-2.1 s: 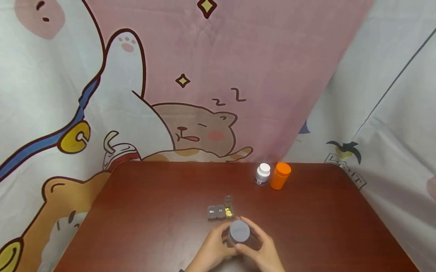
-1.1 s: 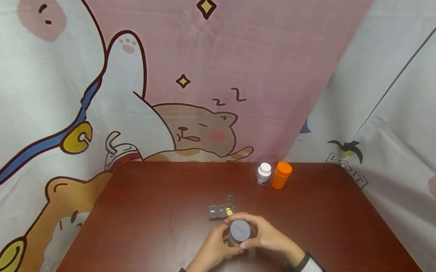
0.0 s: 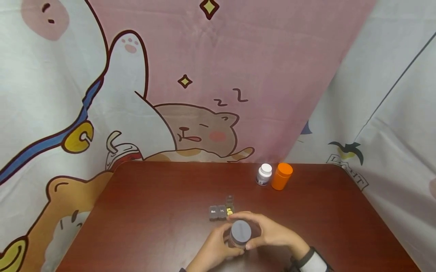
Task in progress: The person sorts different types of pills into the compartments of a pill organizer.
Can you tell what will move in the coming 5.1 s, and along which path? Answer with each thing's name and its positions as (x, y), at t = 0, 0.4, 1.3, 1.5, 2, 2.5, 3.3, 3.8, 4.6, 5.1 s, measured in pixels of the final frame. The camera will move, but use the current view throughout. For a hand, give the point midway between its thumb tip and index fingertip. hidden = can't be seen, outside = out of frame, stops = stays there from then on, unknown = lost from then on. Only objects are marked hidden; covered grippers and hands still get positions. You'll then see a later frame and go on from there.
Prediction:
clear pill jar with white and yellow label: (238, 242) (238, 241) (238, 241) (238, 241) (238, 241) (238, 242) (247, 235) (301, 193) stops
gray jar lid: (241, 231) (241, 231) (241, 230) (241, 230) (241, 231) (241, 231) (252, 224) (306, 183) stops
left hand: (242, 241) (241, 238) (242, 242) (242, 241) (241, 239) (242, 239) (239, 238) (232, 242) (211, 222) (216, 214)
right hand: (237, 234) (237, 235) (239, 230) (236, 233) (234, 234) (237, 233) (249, 225) (304, 183) (292, 186) (233, 203)

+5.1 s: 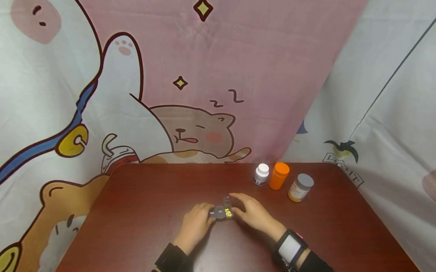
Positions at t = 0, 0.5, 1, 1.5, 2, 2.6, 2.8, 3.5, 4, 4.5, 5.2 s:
orange pill bottle: (278, 178) (278, 178) (278, 178) (278, 178) (278, 178) (278, 178) (278, 178) (277, 178) (276, 178) (273, 194) (233, 241)
orange bottle cap: (282, 168) (282, 168) (282, 168) (282, 168) (282, 168) (282, 168) (282, 168) (281, 168) (280, 168) (277, 184) (237, 231)
left hand: (213, 215) (213, 216) (213, 216) (213, 215) (213, 216) (213, 216) (213, 216) (203, 220) (203, 230) (205, 233) (228, 245)
right hand: (231, 204) (229, 222) (229, 224) (219, 217) (218, 216) (217, 202) (217, 199) (264, 175) (276, 170) (271, 187) (229, 236)

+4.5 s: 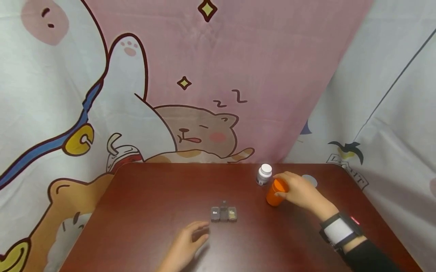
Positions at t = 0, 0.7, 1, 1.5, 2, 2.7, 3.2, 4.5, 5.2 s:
orange pill bottle: (276, 194) (235, 241) (229, 245) (230, 244) (231, 245) (231, 244) (232, 247) stops
orange bottle cap: (280, 185) (240, 231) (231, 237) (232, 235) (234, 235) (234, 234) (235, 238) stops
left hand: (207, 232) (230, 244) (232, 243) (233, 241) (234, 245) (235, 246) stops
right hand: (275, 188) (231, 236) (221, 242) (228, 237) (228, 240) (229, 241) (229, 243) (227, 243) (242, 240)

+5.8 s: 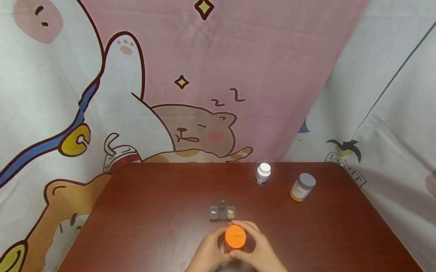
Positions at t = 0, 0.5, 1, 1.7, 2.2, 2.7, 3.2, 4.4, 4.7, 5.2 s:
orange bottle cap: (236, 236) (237, 238) (237, 237) (238, 239) (237, 237) (238, 237) (238, 239) (254, 225) (264, 218) (280, 222)
right hand: (231, 241) (232, 242) (237, 245) (228, 246) (234, 238) (240, 246) (232, 243) (254, 229) (263, 221) (276, 224)

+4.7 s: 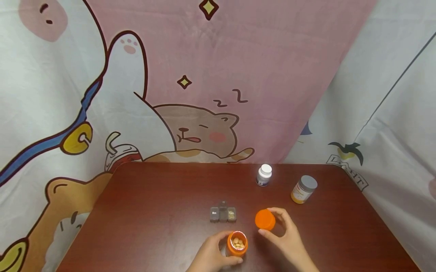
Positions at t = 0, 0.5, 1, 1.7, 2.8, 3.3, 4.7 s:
orange pill bottle: (237, 245) (237, 245) (237, 245) (236, 246) (236, 246) (241, 225) (232, 209)
orange bottle cap: (265, 220) (281, 224) (295, 234) (294, 237) (298, 237) stops
left hand: (239, 250) (239, 250) (239, 250) (236, 249) (214, 215) stops
right hand: (264, 223) (277, 226) (292, 235) (286, 239) (234, 250) (237, 228) (232, 210)

